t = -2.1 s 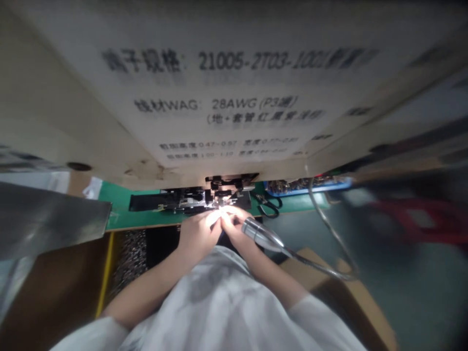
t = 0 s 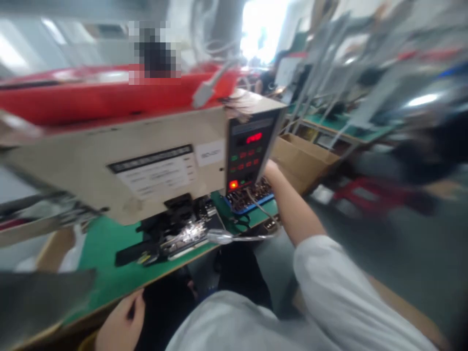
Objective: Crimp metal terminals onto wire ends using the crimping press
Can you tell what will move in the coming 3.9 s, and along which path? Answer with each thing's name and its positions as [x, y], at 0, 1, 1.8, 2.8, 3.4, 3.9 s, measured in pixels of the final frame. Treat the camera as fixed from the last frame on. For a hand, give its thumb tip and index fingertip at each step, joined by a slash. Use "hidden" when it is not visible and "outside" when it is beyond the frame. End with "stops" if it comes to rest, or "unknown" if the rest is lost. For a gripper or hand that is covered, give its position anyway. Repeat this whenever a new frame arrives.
short multi-wire cable: hidden hidden [166, 279] [196, 242] stops

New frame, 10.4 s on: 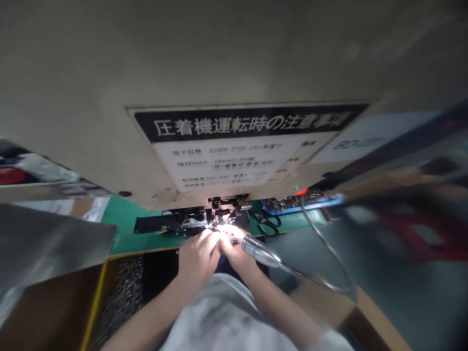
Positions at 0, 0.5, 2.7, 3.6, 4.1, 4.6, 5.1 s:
short multi-wire cable: [220, 233] [221, 244] [345, 180] hidden hidden hidden hidden
short multi-wire cable: hidden hidden hidden [120, 252] [165, 308] [217, 268] [213, 247]
right hand: [220, 235]/[218, 229] [221, 247]/[223, 237] [354, 184]/[347, 179] [243, 304]/[238, 294] [176, 303]/[175, 288] [224, 273]/[220, 271] [215, 246]/[215, 250]

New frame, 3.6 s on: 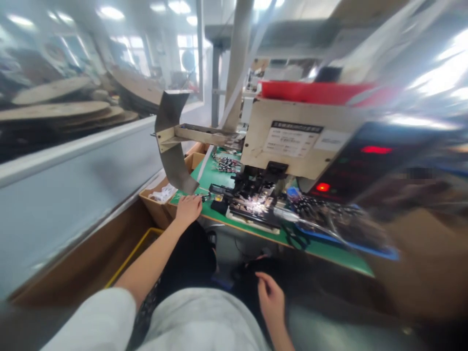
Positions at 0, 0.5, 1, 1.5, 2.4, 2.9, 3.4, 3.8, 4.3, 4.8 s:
short multi-wire cable: [196, 198] [215, 232] [257, 218] [253, 214] [260, 213] stops
left hand: [202, 202]/[201, 204] [208, 241]/[213, 234] [255, 216]/[258, 223] [252, 219]/[249, 225] [256, 216]/[257, 220] [254, 215]/[257, 218] [254, 215]/[256, 218] [255, 218]/[253, 223] [255, 215]/[257, 220] [255, 213]/[257, 218]
right hand: [260, 279]/[257, 275] [224, 230]/[223, 226] [260, 226]/[257, 223] [256, 212]/[254, 216] [261, 211]/[261, 208] [260, 210]/[258, 205] [259, 210]/[258, 207] [258, 212]/[257, 210] [260, 211]/[259, 207] [260, 209]/[259, 205]

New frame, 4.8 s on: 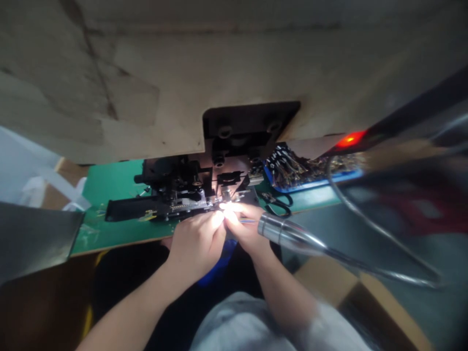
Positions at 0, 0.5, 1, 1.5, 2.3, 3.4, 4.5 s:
right hand: [224, 214]/[220, 204] [223, 218]/[222, 212] [226, 215]/[223, 208] [225, 215]/[219, 205] [225, 216]/[226, 215] [221, 218]/[220, 208] [223, 218]/[222, 207]

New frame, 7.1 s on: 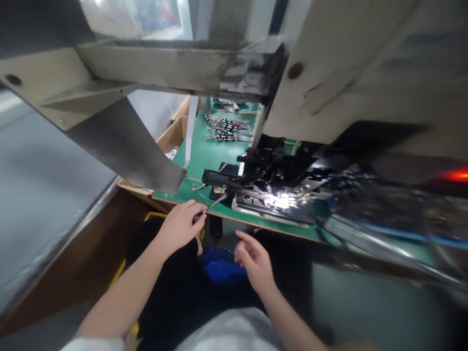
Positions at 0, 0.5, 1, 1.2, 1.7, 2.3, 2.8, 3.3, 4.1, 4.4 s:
short multi-wire cable: [205, 212] [240, 221] [286, 221] [290, 218] [284, 216] [285, 213] [284, 213] [283, 214] stops
left hand: [204, 214]/[208, 212] [238, 228]/[244, 228] [286, 227]/[282, 237] [287, 221]/[288, 230] [279, 221]/[281, 224] [280, 218]/[280, 223] [281, 219]/[277, 227] [279, 219]/[276, 226] [280, 219]/[276, 223] [274, 220]/[272, 227]
right hand: [240, 247]/[237, 234] [249, 233]/[248, 232] [292, 220]/[289, 228] [295, 216]/[293, 215] [287, 215]/[285, 208] [288, 212]/[286, 204] [287, 213]/[287, 206] [286, 213]/[283, 210] [285, 213]/[287, 212] [285, 213]/[284, 209]

